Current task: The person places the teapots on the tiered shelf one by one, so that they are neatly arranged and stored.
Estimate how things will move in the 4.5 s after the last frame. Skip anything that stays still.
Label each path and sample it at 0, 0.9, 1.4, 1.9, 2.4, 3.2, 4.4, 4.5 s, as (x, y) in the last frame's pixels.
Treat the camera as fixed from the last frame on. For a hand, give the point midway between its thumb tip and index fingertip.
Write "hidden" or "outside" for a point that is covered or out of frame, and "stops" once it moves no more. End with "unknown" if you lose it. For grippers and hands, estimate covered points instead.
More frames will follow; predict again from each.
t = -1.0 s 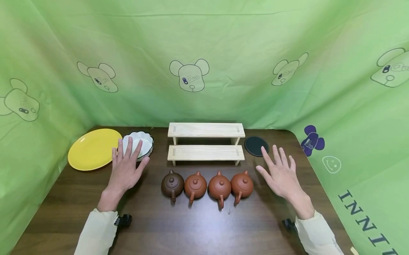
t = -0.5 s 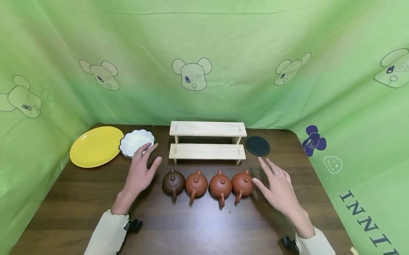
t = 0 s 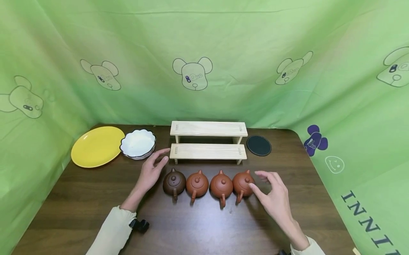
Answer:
red-brown clay teapot: (243, 184) (244, 184) (244, 182) (244, 181) (246, 178) (248, 154) (213, 131) (212, 129)
right hand: (257, 181) (241, 203) (243, 200) (243, 197) (247, 191) (247, 169) (214, 144) (211, 141)

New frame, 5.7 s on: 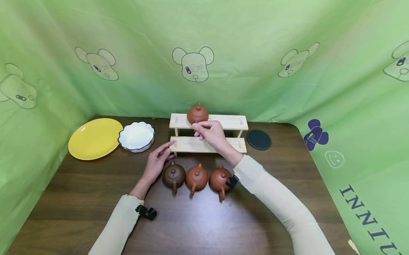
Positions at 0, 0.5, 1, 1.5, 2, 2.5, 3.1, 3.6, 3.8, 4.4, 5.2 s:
red-brown clay teapot: (220, 179) (220, 179) (220, 179) (220, 179) (220, 179) (220, 179) (220, 179) (220, 179) (221, 179) (221, 175) (223, 170)
right hand: (195, 127) (195, 126) (202, 129) (208, 141) (217, 156) (225, 173) (229, 190) (225, 199) (223, 198) (223, 193) (225, 188)

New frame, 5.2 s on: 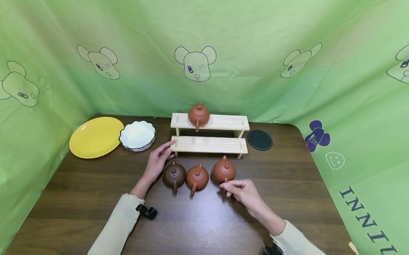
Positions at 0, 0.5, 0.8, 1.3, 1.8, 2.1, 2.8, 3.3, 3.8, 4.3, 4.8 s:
red-brown clay teapot: (224, 171) (228, 161) (229, 154) (229, 142) (228, 132) (229, 127) (228, 121) (227, 117) stops
right hand: (225, 188) (229, 179) (231, 169) (231, 155) (229, 145) (230, 139) (228, 131) (227, 126) (227, 127) (229, 129) (232, 132)

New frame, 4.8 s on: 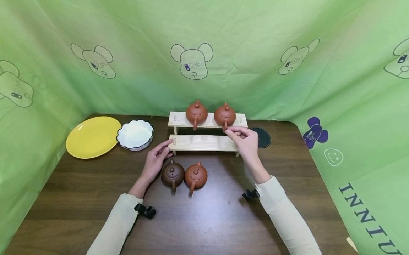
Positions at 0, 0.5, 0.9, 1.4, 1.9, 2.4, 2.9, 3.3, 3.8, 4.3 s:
right hand: (230, 130) (233, 137) (231, 145) (224, 156) (215, 174) (204, 191) (197, 198) (196, 196) (200, 195) (198, 193)

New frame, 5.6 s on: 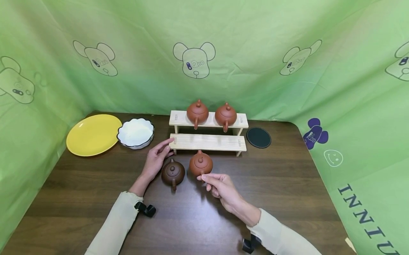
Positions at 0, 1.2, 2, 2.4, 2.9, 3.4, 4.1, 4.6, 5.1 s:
red-brown clay teapot: (201, 164) (196, 145) (195, 137) stops
right hand: (202, 179) (197, 157) (193, 147) (192, 145) (195, 148) (197, 149) (196, 161) (187, 179) (181, 189)

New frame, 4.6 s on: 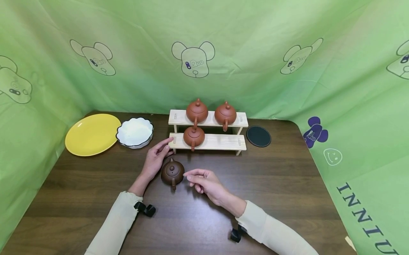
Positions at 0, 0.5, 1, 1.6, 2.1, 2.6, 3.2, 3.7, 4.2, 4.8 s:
dark brown clay teapot: (173, 172) (173, 172) (173, 172) (173, 172) (175, 174) (181, 171) (193, 170) (204, 165) (215, 155) (220, 146)
right hand: (187, 178) (180, 188) (174, 190) (172, 189) (175, 189) (182, 189) (194, 188) (206, 182) (216, 170) (220, 158)

